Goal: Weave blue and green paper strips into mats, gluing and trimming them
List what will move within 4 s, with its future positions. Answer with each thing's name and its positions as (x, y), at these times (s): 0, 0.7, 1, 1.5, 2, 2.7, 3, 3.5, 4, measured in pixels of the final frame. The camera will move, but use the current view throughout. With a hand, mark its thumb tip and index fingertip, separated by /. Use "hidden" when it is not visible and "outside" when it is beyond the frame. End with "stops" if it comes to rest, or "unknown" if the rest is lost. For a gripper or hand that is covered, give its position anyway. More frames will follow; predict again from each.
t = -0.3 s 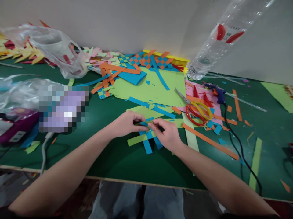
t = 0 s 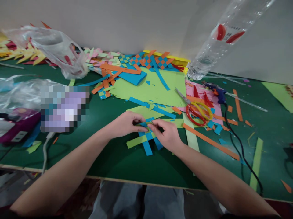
left hand: (149, 131)/(137, 129) (147, 132)/(141, 130) (147, 131)/(139, 130) (147, 129)/(133, 127) (147, 128)/(136, 127) (148, 128)/(139, 129) (149, 130)/(142, 130) (149, 130)/(138, 130) (147, 126)/(141, 123)
right hand: (149, 125)/(154, 131) (148, 125)/(153, 131) (149, 124)/(153, 131) (150, 123)/(154, 128) (151, 121)/(156, 128) (154, 120)/(156, 126) (150, 125)/(152, 129) (148, 128)/(152, 129) (151, 125)/(152, 124)

